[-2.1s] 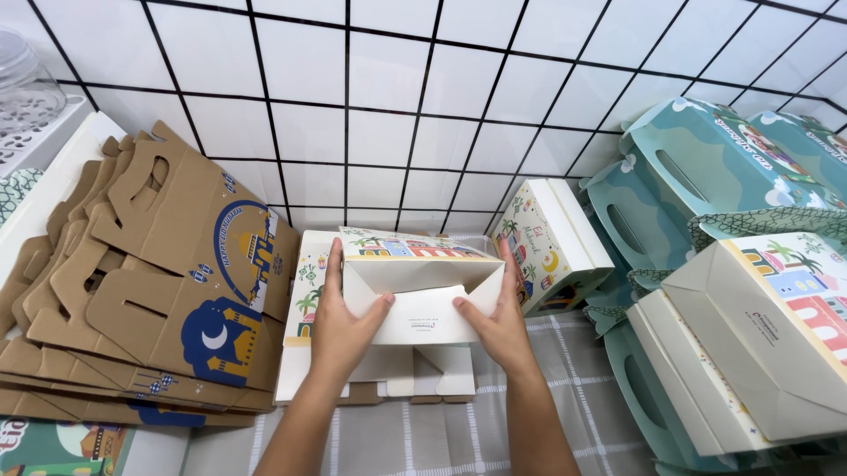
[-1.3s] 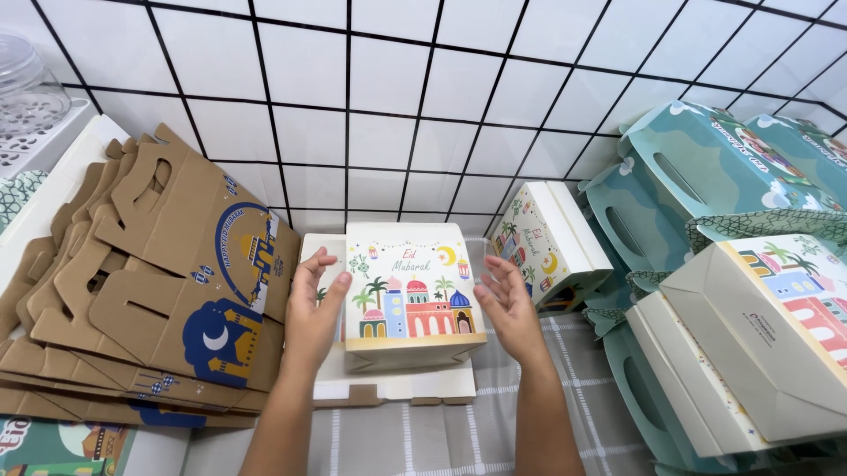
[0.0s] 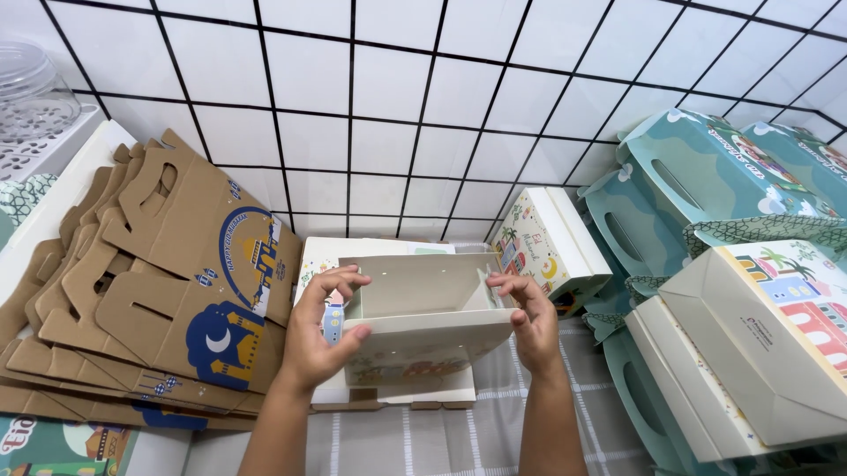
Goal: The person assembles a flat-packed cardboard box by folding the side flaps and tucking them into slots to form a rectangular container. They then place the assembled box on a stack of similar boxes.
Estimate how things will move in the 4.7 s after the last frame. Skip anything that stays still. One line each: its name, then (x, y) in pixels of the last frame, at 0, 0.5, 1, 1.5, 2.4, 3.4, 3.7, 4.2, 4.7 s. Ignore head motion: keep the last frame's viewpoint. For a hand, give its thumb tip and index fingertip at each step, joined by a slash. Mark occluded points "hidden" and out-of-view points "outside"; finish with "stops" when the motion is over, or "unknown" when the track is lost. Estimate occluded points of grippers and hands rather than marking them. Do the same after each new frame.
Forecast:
white Eid Mubarak gift box: (426, 320) (425, 321) (426, 320) (425, 319) (422, 317) (423, 314) (423, 315) (421, 288) (415, 277)
left hand: (372, 328)/(348, 302) (356, 362)/(377, 298) (390, 351)/(389, 307) (389, 337)/(369, 320) (383, 322)/(379, 303) (394, 352)/(378, 293) (396, 347)/(378, 304) (378, 318)/(325, 243) (343, 293)/(346, 254)
right hand: (520, 318)/(498, 298) (530, 352)/(477, 281) (509, 356)/(471, 287) (514, 355)/(461, 290) (493, 306)/(505, 297) (459, 350)/(470, 296) (456, 348)/(467, 309) (473, 294)/(488, 290) (466, 296)/(463, 264)

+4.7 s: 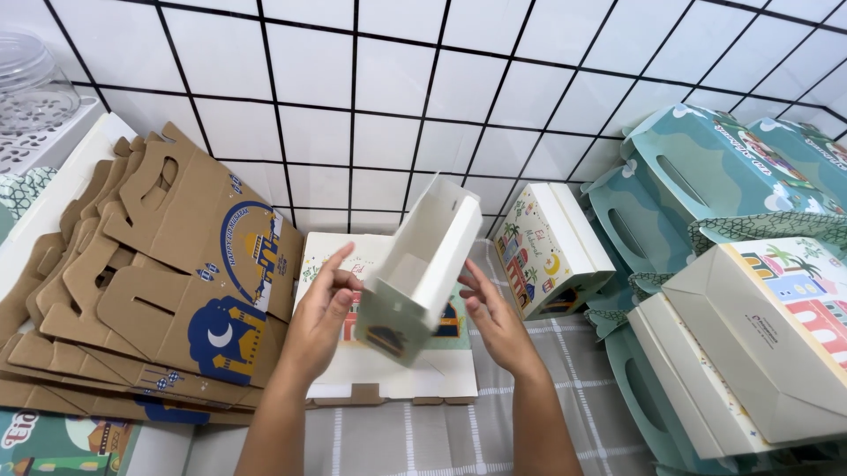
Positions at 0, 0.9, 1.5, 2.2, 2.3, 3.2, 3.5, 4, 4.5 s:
white Eid Mubarak gift box: (418, 272) (410, 290) (412, 288) (415, 283) (414, 282) (415, 284) (412, 288) (430, 300) (450, 305)
left hand: (346, 288)/(348, 249) (412, 342)/(416, 306) (406, 330)/(403, 284) (422, 370)/(399, 266) (424, 371)/(394, 260) (416, 354)/(401, 278) (422, 360)/(411, 300) (421, 370)/(418, 313) (406, 322)/(385, 296)
right hand: (470, 292)/(466, 260) (472, 311)/(472, 303) (528, 288)/(471, 283) (469, 321)/(456, 305) (459, 333)/(451, 294) (432, 353)/(434, 353) (430, 355)/(435, 351) (425, 382)/(428, 336) (427, 360)/(439, 310)

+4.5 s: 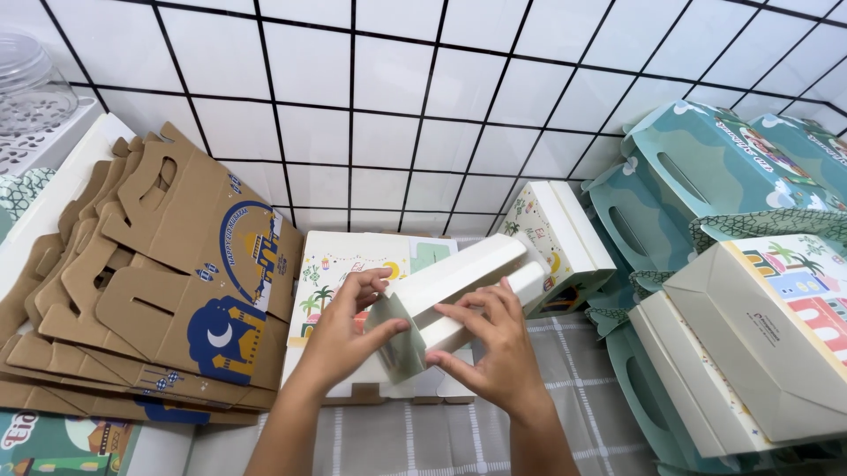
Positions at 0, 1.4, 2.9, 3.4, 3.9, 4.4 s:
white Eid Mubarak gift box: (450, 304) (466, 308) (459, 306) (467, 308) (471, 315) (465, 315)
left hand: (406, 321)/(385, 296) (434, 371)/(420, 306) (432, 351)/(401, 281) (442, 357)/(412, 272) (439, 373)/(418, 301) (420, 370)/(422, 316)
right hand: (426, 360)/(438, 309) (440, 342)/(443, 313) (448, 321)/(437, 306) (455, 321)/(451, 298) (456, 334)/(452, 318) (446, 338)/(445, 323)

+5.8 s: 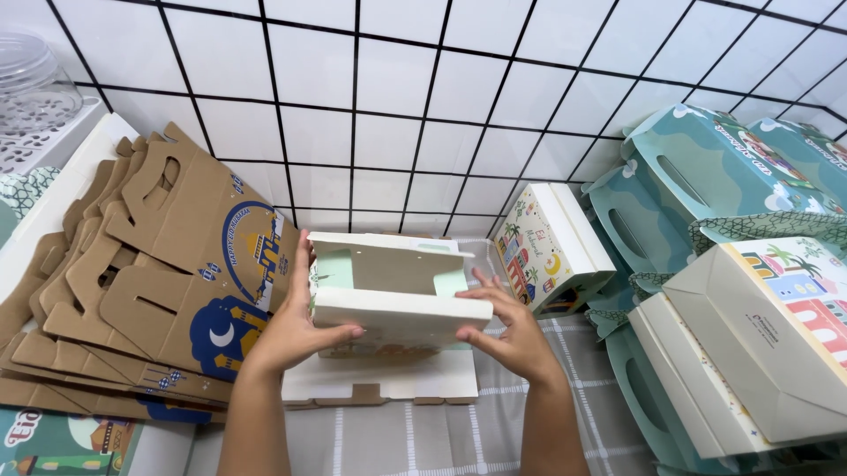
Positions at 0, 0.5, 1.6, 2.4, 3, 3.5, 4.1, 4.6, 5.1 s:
white Eid Mubarak gift box: (394, 294) (399, 299) (435, 305) (434, 311) (438, 325) (440, 326) (438, 327) (442, 336) (442, 333)
left hand: (368, 336)/(305, 228) (359, 355)/(326, 245) (384, 368)/(365, 289) (391, 372)/(387, 323) (420, 390)/(399, 314) (429, 388)/(415, 330) (434, 389)/(415, 336) (450, 403)/(430, 351) (456, 392)/(430, 344)
right hand: (452, 333)/(459, 310) (459, 355)/(479, 314) (477, 337)/(494, 301) (472, 318)/(460, 300) (445, 356)/(446, 328) (456, 349)/(452, 334) (461, 361)/(466, 356) (465, 347)/(470, 332) (469, 339)/(468, 330)

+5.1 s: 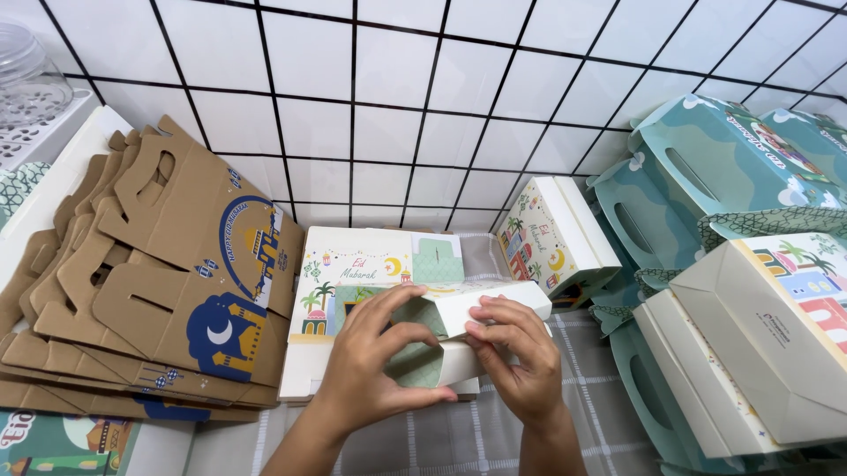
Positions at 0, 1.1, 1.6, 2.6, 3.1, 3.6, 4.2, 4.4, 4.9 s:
white Eid Mubarak gift box: (443, 333) (438, 308) (425, 310) (412, 323) (411, 324) (415, 324) (420, 328) stops
left hand: (458, 394)/(432, 345) (337, 309)/(337, 271) (341, 286)/(339, 272) (344, 284)/(339, 279) (344, 280)/(340, 279) (379, 304)/(387, 273) (435, 369)/(416, 290) (435, 369)/(416, 288) (436, 368)/(423, 301)
right hand: (472, 339)/(470, 330) (495, 354)/(539, 255) (474, 372)/(524, 271) (444, 368)/(474, 305) (445, 371)/(469, 314) (443, 371)/(467, 317) (433, 373)/(462, 322) (434, 375)/(459, 331) (433, 375)/(470, 334)

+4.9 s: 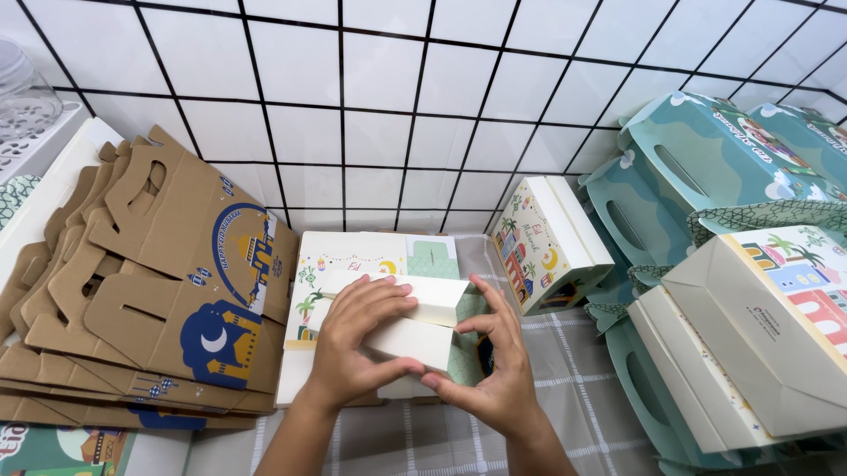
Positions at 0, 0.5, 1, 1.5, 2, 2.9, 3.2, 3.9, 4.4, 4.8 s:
white Eid Mubarak gift box: (413, 329) (416, 330) (426, 337) (431, 338) (433, 335) (431, 332) (433, 324) (426, 295) (422, 298) (426, 307)
left hand: (426, 370)/(413, 303) (424, 367)/(415, 304) (401, 365)/(410, 312) (414, 373)/(408, 332) (416, 371)/(414, 316) (420, 378)/(409, 329) (429, 372)/(423, 304) (385, 309)/(374, 257) (379, 306)/(363, 268) (392, 336)/(370, 293)
right hand: (424, 377)/(460, 335) (422, 376)/(471, 308) (407, 397)/(466, 330) (405, 392)/(446, 339) (406, 387)/(447, 328) (401, 379)/(454, 322) (436, 363)/(456, 309) (497, 295)/(487, 266) (482, 294)/(477, 262) (440, 328)/(455, 285)

